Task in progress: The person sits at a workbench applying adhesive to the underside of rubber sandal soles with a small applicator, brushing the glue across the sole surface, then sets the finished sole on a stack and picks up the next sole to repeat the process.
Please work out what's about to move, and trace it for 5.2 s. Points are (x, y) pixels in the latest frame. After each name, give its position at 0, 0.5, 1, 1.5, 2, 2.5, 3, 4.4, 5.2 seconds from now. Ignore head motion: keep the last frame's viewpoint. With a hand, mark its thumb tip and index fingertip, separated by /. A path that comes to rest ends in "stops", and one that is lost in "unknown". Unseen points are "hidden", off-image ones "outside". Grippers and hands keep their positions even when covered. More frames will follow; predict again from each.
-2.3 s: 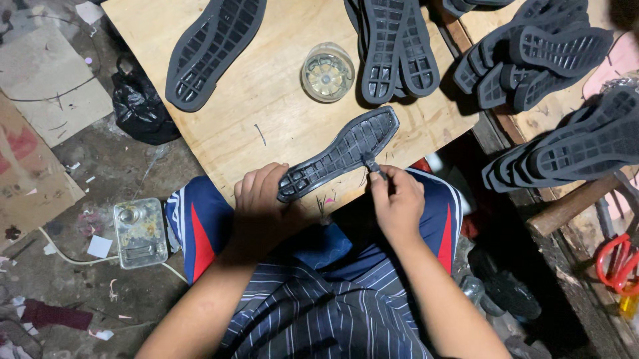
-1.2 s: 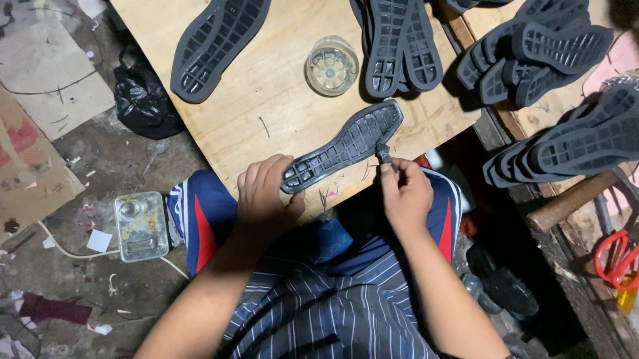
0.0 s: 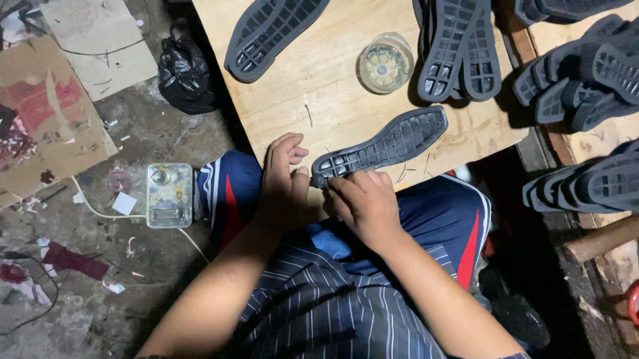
small glue applicator: (321, 182) (335, 169) (372, 156) (400, 164) (444, 171) (483, 177) (493, 173) (489, 170) (487, 160)
black rubber sole: (380, 149) (381, 148) (368, 161) (359, 179) (360, 179) (346, 186) outside outside outside
black rubber sole: (273, 31) (273, 31) (273, 31) (273, 31) (273, 31) (273, 31) (273, 31) (273, 31) (246, 96)
left hand: (301, 166)/(301, 128) (330, 187)/(318, 139) (331, 207)/(319, 163) (319, 230)/(302, 187) (315, 225)/(313, 198) (306, 225)/(326, 171) outside (328, 27)/outside (191, 147)/(193, 134)
right hand: (331, 197)/(331, 183) (341, 181)/(346, 169) (375, 163)/(381, 154) (398, 170)/(402, 165) (360, 220)/(364, 214) (489, 187)/(485, 184) (504, 157)/(500, 158) (494, 167)/(495, 162) (490, 164)/(487, 164)

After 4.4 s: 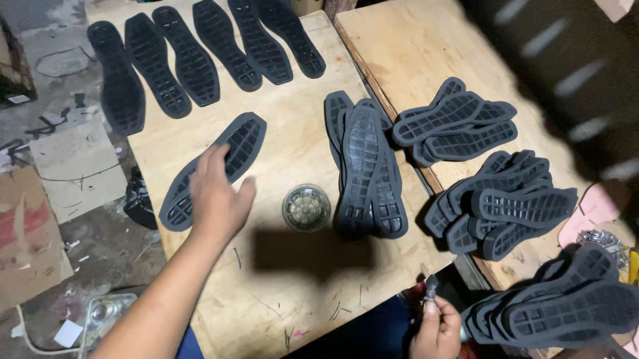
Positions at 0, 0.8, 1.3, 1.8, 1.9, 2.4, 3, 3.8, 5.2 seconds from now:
small glue applicator: (430, 289) (427, 278) (433, 282) (330, 229) (326, 216) (317, 199) (369, 280) (372, 262) (342, 290)
black rubber sole: (214, 170) (181, 240) (265, 294) (291, 293) (295, 290) (296, 291) (300, 288) (297, 288) (309, 282)
left hand: (256, 176)/(226, 136) (114, 301)/(122, 283) (210, 328)/(215, 295) (246, 337)/(244, 295) (247, 338)/(246, 295) (255, 334)/(250, 292) (250, 332)/(247, 288) (256, 329)/(248, 289) (257, 329)/(259, 290)
right hand: (433, 287)/(435, 280) (429, 284)/(429, 282) (435, 286)/(429, 282) (341, 236)/(339, 223) (335, 220)/(334, 207) (323, 204)/(326, 194) (378, 290)/(383, 277) (376, 272)/(381, 265) (342, 300)/(347, 293)

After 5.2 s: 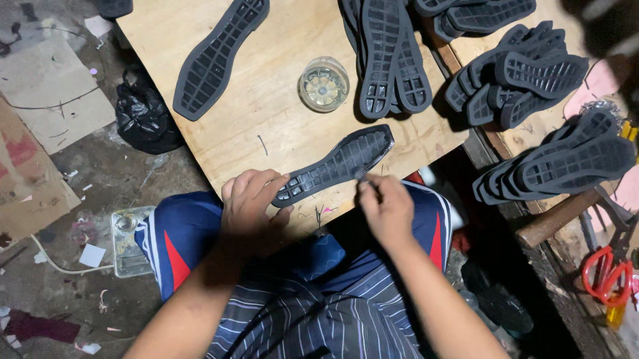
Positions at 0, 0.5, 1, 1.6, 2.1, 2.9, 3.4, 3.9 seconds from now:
small glue applicator: (362, 177) (338, 188) (324, 193) (309, 198) (295, 203) (277, 192) (338, 94) (339, 87)
left hand: (287, 213)/(285, 178) (282, 215)/(285, 177) (280, 215)/(285, 177) (273, 212)/(285, 176) (261, 197)/(273, 163) (253, 193)/(255, 153) (287, 216)/(273, 166) (287, 213)/(280, 168)
right hand: (363, 185)/(367, 179) (341, 196)/(347, 191) (329, 202)/(334, 194) (316, 208)/(317, 197) (306, 211)/(303, 196) (287, 200)/(291, 191) (347, 105)/(346, 92) (348, 90)/(354, 82)

